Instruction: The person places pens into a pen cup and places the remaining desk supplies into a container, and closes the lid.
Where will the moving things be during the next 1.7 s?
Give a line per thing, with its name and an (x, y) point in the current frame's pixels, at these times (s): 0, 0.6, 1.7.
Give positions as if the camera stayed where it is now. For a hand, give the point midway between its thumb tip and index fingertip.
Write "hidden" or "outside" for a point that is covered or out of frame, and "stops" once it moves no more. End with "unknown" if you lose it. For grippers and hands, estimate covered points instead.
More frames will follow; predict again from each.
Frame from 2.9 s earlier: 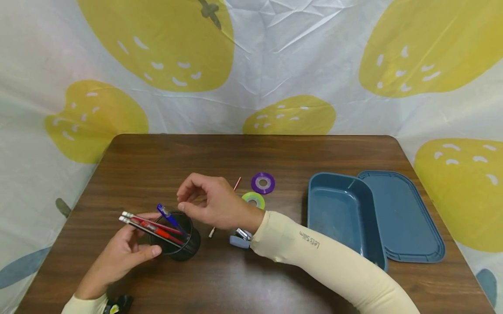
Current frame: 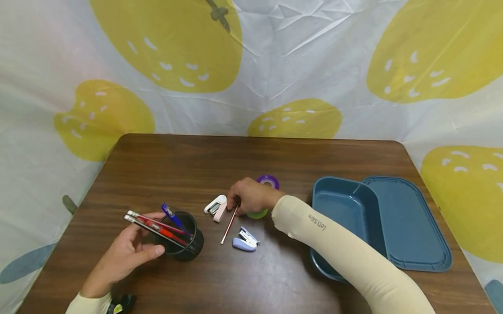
red pencil with white eraser: (233, 216) (230, 216) (218, 195)
right hand: (238, 209) (236, 211) (224, 193)

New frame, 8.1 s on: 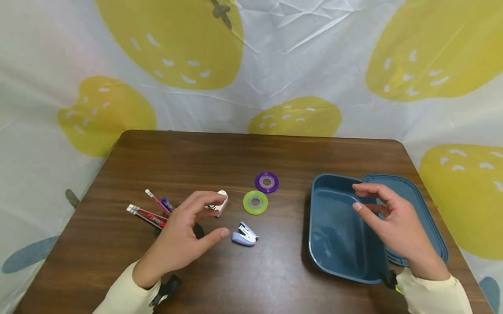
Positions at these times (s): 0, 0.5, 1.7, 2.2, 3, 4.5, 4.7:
light blue mini stapler: (244, 235) (244, 235) (247, 236) (249, 237) (259, 233) (288, 218) (293, 218)
left hand: (232, 211) (251, 227) (251, 231) (251, 232) (259, 229) (286, 217) (291, 217)
right hand: (350, 192) (367, 201) (369, 205) stops

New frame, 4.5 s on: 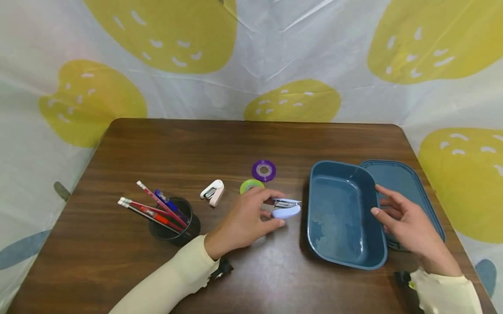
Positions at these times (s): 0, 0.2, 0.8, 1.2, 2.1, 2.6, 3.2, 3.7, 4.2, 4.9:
light blue mini stapler: (286, 208) (292, 208) (309, 206) (320, 210) (321, 213) (317, 240) stops
left hand: (285, 207) (290, 207) (307, 205) (317, 209) (326, 211) (323, 208) (297, 195) (272, 183) (260, 181) (256, 183)

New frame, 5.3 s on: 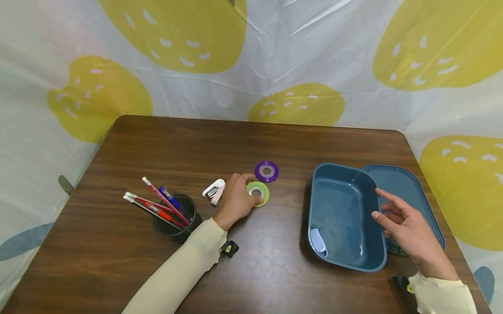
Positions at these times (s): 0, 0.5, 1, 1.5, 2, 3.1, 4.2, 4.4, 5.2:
green tape roll: (257, 194) (260, 197) (265, 196) (269, 196) (277, 194) (315, 195) (328, 202) stops
left hand: (261, 186) (264, 187) (264, 188) (266, 188) (273, 186) (308, 186) (321, 185) (319, 184) (305, 178)

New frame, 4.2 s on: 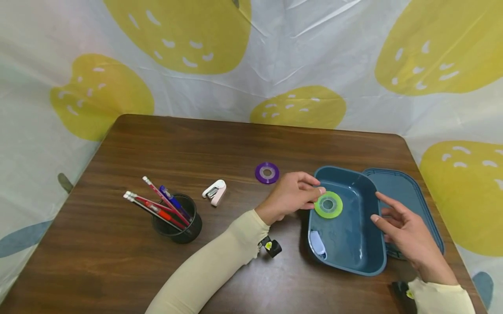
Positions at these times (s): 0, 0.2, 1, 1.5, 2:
left hand: (322, 187) (319, 187) (305, 180) (289, 171) (275, 163)

